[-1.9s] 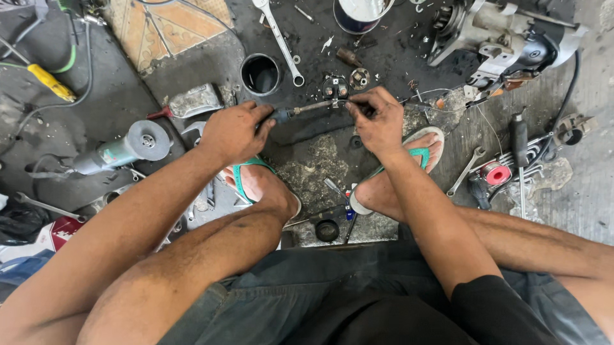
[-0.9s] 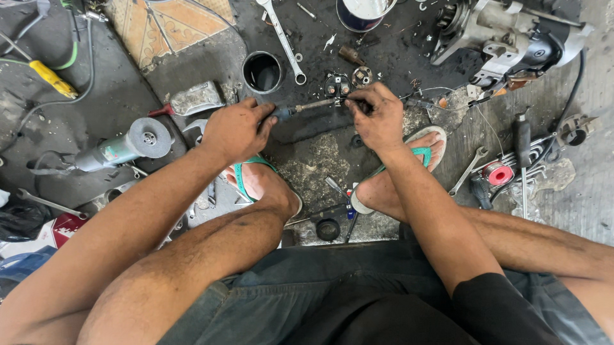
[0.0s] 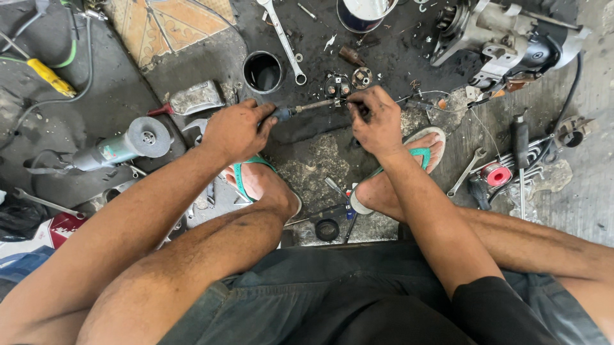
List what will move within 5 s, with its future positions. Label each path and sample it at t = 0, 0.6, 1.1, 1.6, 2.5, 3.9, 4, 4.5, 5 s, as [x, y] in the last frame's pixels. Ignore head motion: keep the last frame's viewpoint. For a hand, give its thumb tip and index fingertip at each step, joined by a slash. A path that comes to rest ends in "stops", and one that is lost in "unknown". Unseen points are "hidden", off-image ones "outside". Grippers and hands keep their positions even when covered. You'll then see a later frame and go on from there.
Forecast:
soldering iron: [287, 112] [287, 113] [287, 114] [286, 111] [332, 102] [324, 105] [325, 106] [312, 105] [263, 103]
solder wire: [438, 91] [435, 91] [427, 84] stops
black solenoid cap with terminals: [337, 85] [337, 85] [337, 85] [337, 85] [337, 85] [335, 88] [335, 90] [335, 87] [320, 88]
left hand: [273, 120]/[275, 110] [272, 120]/[275, 112] [274, 120]/[276, 113] [274, 120]/[273, 110] [321, 125]/[312, 127] [307, 127]/[301, 120] [312, 127]/[314, 113] [296, 125]/[294, 112] [240, 122]/[245, 100]
right hand: [348, 102]/[347, 99] [350, 104]/[347, 105] [337, 166]/[351, 143] [352, 137]/[364, 110] [367, 131]/[367, 122] [335, 111]/[338, 74] [335, 111]/[338, 75] [334, 108]/[336, 75] [323, 109]/[329, 73]

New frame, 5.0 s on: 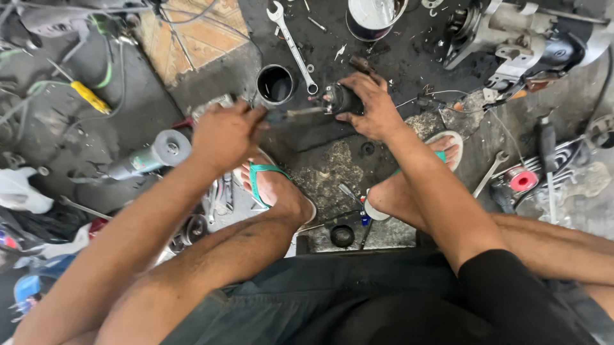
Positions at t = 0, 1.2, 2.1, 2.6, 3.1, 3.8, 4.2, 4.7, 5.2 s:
soldering iron: [278, 116] [184, 72] [269, 86] [269, 81] [268, 80] [284, 97] [292, 126] [318, 178] [321, 179]
cylindrical metal solenoid body: [343, 100] [328, 34] [355, 153] [409, 158] [411, 182] [397, 134] [408, 119] [394, 135] [397, 140]
black solenoid cap with terminals: [333, 99] hidden [349, 133] [410, 152] [411, 179] [399, 122] [421, 99] [393, 126] [397, 132]
left hand: [257, 134]/[262, 114] [175, 102]/[173, 82] [257, 100]/[255, 87] [263, 95]/[257, 77] [262, 97]/[256, 71] [273, 122]/[268, 96] [276, 141]/[276, 120] [312, 207]/[302, 181] [315, 206]/[307, 182]
right hand: [337, 119]/[342, 84] [322, 68]/[340, 13] [368, 149]/[361, 155] [382, 178]/[402, 135] [384, 193]/[418, 148] [358, 159]/[394, 118] [380, 127]/[398, 108] [356, 138]/[407, 105] [360, 140]/[411, 108]

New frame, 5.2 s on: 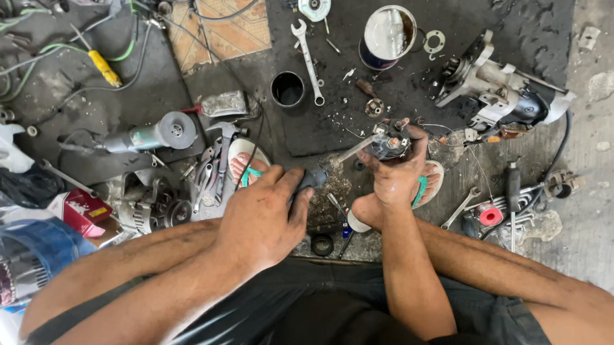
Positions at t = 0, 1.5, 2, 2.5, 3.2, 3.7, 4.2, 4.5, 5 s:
soldering iron: [318, 175] [279, 107] [282, 96] stops
cylindrical metal solenoid body: [390, 148] [354, 160] [357, 166] [433, 164] [406, 158] [396, 156] [391, 160] [385, 161] [377, 165]
black solenoid cap with terminals: [390, 141] [351, 148] [355, 155] [437, 150] [405, 145] [392, 144] [384, 147] [379, 151] [368, 156]
left hand: [309, 198]/[304, 177] [279, 125]/[266, 111] [285, 112]/[268, 103] [375, 113]/[372, 113] [373, 118]/[371, 114] [390, 124]/[396, 117] [385, 133]/[397, 127] [380, 138]/[394, 137] [358, 143]/[351, 145]
right hand: [355, 151]/[402, 131] [329, 171]/[360, 145] [334, 178]/[361, 153] [398, 165]/[433, 152] [384, 164]/[414, 143] [379, 164]/[406, 140] [373, 171]/[398, 143] [368, 175]/[389, 145] [363, 181]/[379, 150]

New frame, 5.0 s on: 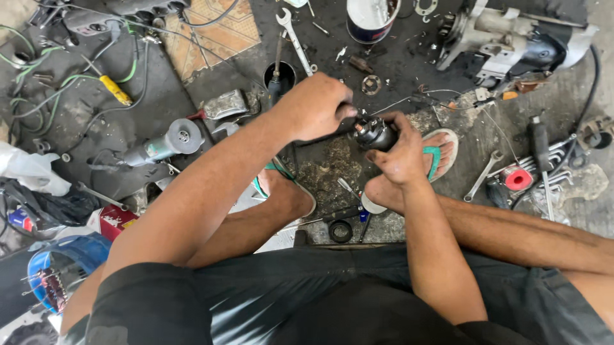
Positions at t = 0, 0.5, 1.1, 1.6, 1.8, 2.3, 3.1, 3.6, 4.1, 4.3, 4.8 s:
cylindrical metal solenoid body: [378, 136] [359, 139] [365, 135] [363, 136] [360, 135] [363, 135] [360, 127] [363, 132] [362, 131] [359, 122] [364, 128]
black solenoid cap with terminals: [367, 128] [353, 124] [361, 112] [357, 120] [353, 118] [355, 117] [362, 140] [366, 152] [365, 144] [364, 140] [368, 149]
claw hammer: [227, 130] [227, 130] [230, 134] [230, 134] [229, 133] [226, 129] [270, 86] [331, 116] [336, 105] [336, 102] [316, 109]
left hand: [350, 113]/[344, 116] [220, 136]/[211, 140] [229, 154]/[218, 148] [233, 141]/[224, 144] [234, 140]/[225, 145] [237, 136]/[221, 136] [269, 139]/[258, 135] [321, 148]/[309, 143] [318, 147]/[309, 149] [317, 149]/[311, 151] [309, 140]/[299, 144]
right hand: [366, 155]/[378, 120] [339, 155]/[355, 138] [348, 140]/[357, 130] [344, 148]/[362, 139] [344, 148]/[359, 139] [345, 146]/[368, 133] [359, 125]/[362, 130] [358, 122]/[356, 131] [358, 124]/[358, 130] [355, 120]/[354, 125] [361, 115]/[362, 123]

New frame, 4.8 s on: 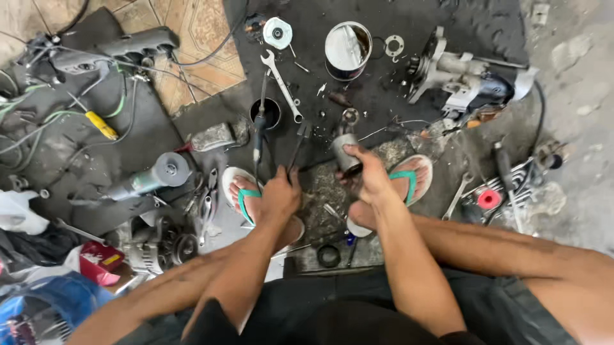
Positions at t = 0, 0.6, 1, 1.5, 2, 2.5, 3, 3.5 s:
cylindrical metal solenoid body: [346, 153] [358, 145] [357, 144] [358, 145] [349, 126] [356, 130] stops
black solenoid cap with terminals: [351, 172] [315, 113] [315, 113] [315, 113] [315, 113] [315, 113] [339, 94] [385, 77]
claw hammer: [301, 136] [308, 139] [334, 160] [331, 163] [334, 169] stops
left hand: [295, 165]/[286, 169] [300, 173]/[304, 191] [318, 185]/[318, 205] [322, 190]/[315, 205] [314, 188]/[306, 185] [322, 132]/[314, 128] [330, 101]/[328, 104] [376, 95]/[383, 79]
right hand: [343, 140]/[345, 147] [339, 160]/[363, 137] [332, 156]/[368, 130] [333, 158]/[369, 132] [337, 138]/[352, 106] [349, 148]/[357, 115] [393, 125]/[394, 87] [409, 118]/[406, 60]

